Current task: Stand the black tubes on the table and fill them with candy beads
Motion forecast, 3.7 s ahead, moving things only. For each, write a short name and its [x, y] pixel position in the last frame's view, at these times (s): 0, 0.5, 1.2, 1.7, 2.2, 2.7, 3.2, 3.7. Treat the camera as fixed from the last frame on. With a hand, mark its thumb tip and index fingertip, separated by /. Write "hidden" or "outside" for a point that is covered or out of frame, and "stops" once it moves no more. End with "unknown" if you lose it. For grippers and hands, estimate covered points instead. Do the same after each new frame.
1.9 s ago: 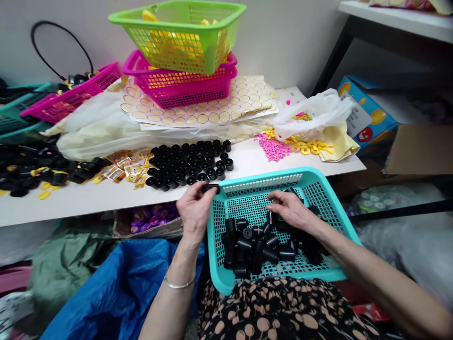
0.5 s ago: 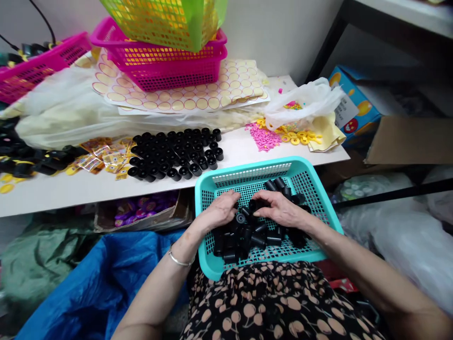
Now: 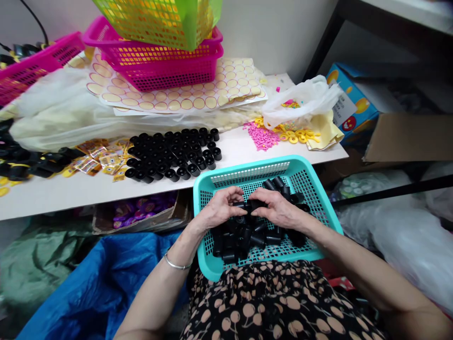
black plastic tube: [241, 205] [243, 199] [159, 185] [157, 177] stops
left hand: [247, 214]/[245, 197] [247, 197]/[249, 195] [168, 181]/[156, 181] [172, 180]/[161, 178] [229, 233]/[240, 232] [248, 222]/[245, 206] [237, 202]/[235, 199] [238, 203]/[233, 199]
right hand: [253, 212]/[248, 206] [244, 206]/[242, 203] [260, 200]/[261, 197] [254, 222]/[247, 218] [251, 221]/[245, 214] [258, 216]/[252, 203] [253, 218]/[252, 205] [253, 217]/[250, 206]

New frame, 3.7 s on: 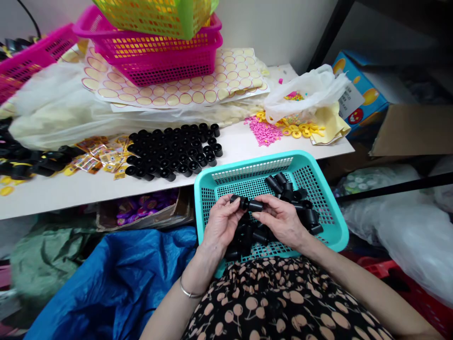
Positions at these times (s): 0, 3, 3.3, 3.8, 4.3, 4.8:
black plastic tube: hidden [225, 199] [223, 199] [230, 202] [231, 201] [204, 195]
left hand: [240, 200]/[234, 197] [231, 207]/[229, 196] [234, 208]/[232, 193] [243, 211]/[242, 199] [243, 210]/[244, 197] [216, 204]/[210, 190]
right hand: [255, 214]/[253, 204] [245, 207]/[245, 208] [248, 204]/[243, 199] [252, 205]/[243, 207] [252, 205]/[240, 206] [248, 199]/[242, 189]

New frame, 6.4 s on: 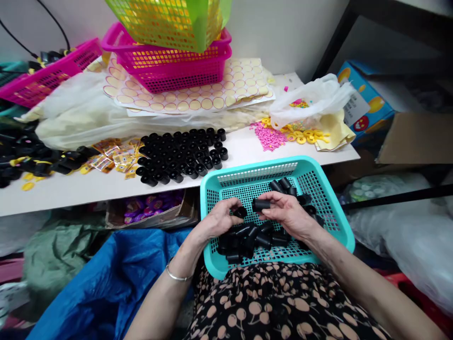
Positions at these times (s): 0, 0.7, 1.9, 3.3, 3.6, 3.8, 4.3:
black plastic tube: [239, 212] [240, 198] [185, 189] hidden hidden hidden hidden
black plastic tube: hidden hidden hidden [312, 204] [329, 212] [328, 210] [334, 210]
left hand: [243, 221]/[243, 212] [244, 198]/[239, 193] [194, 188]/[178, 183] [263, 188]/[272, 190] unknown
right hand: [264, 213]/[261, 200] [263, 214]/[262, 200] [256, 218]/[255, 212] [306, 210]/[300, 197] [328, 217]/[332, 200] stops

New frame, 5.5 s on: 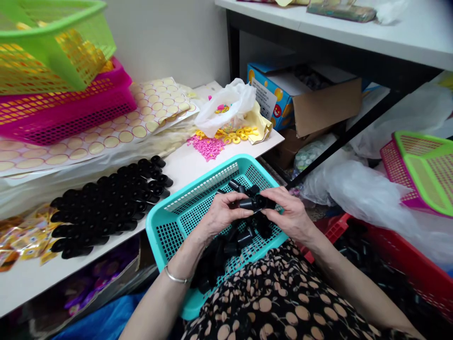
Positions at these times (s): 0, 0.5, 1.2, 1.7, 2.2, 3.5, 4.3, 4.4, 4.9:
black plastic tube: [247, 204] [246, 205] [187, 158] [179, 160] [172, 161] stops
black plastic tube: hidden hidden hidden hidden [260, 193] [264, 199] [258, 205] [254, 203] [250, 205]
black plastic tube: hidden hidden hidden hidden hidden [243, 196] [237, 193] [235, 193] [237, 198]
left hand: [253, 213]/[252, 203] [253, 213]/[254, 205] [195, 163]/[195, 162] [182, 161]/[183, 157] unknown
right hand: [267, 208]/[258, 196] [264, 209]/[251, 197] [261, 200]/[259, 194] [248, 206]/[237, 207] [259, 199]/[252, 189] [263, 206]/[260, 196] [253, 212]/[252, 199] [249, 211]/[248, 200] [244, 212]/[243, 204]

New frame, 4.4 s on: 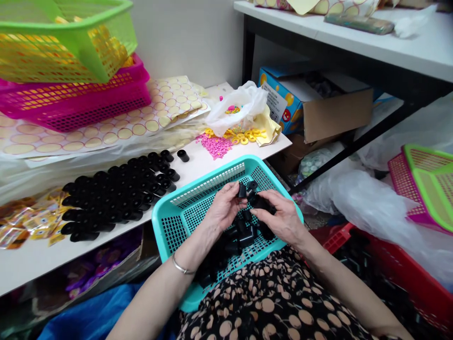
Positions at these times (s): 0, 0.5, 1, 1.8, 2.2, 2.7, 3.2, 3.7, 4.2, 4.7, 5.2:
black plastic tube: [242, 191] [243, 196] [240, 193] [244, 198] [249, 197] hidden hidden hidden hidden hidden hidden
left hand: [242, 184]/[243, 187] [244, 189]/[242, 193] [250, 198]/[246, 187] [254, 201]/[252, 195] [254, 195]/[256, 200] [194, 160]/[195, 162] [193, 162]/[192, 163] [173, 153]/[176, 151] [172, 156]/[173, 153] [223, 193]/[227, 197] [229, 209]/[231, 211]
right hand: [254, 210]/[254, 199] [249, 211]/[248, 203] [254, 211]/[253, 202] [259, 206]/[250, 197] [249, 206]/[246, 192] [258, 204]/[258, 198] [257, 207]/[257, 201] [256, 206]/[254, 201] [260, 198]/[258, 196] [255, 193]/[249, 192] [256, 201]/[253, 190]

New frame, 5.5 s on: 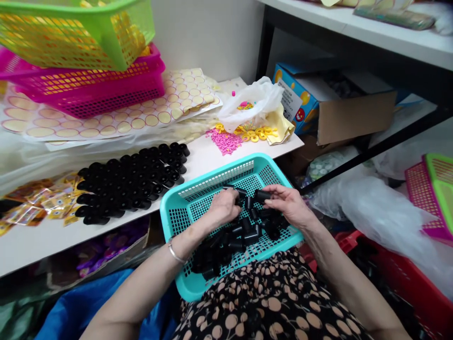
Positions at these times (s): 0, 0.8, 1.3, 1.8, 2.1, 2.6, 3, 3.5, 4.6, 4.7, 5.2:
black plastic tube: [263, 195] [256, 200] [210, 152] [197, 150] [190, 148] stops
black plastic tube: hidden hidden hidden hidden hidden hidden [250, 192] [250, 191] [253, 200] [254, 200] [246, 195]
left hand: [239, 209]/[240, 206] [255, 205]/[256, 202] [218, 157]/[215, 151] [196, 152]/[198, 147] [226, 204]/[229, 207] [232, 218]/[234, 214] [249, 212]/[251, 208] [250, 199]/[249, 202] [252, 187]/[259, 188] [252, 187]/[260, 187] [247, 181]/[255, 189]
right hand: [265, 203]/[263, 192] [260, 207]/[254, 196] [261, 199]/[260, 193] [250, 203]/[249, 200] [262, 204]/[261, 198] [262, 198]/[255, 195] [265, 195]/[259, 194] [258, 189]/[257, 184] [266, 186]/[265, 185] [266, 186]/[266, 186] [256, 197]/[250, 184]

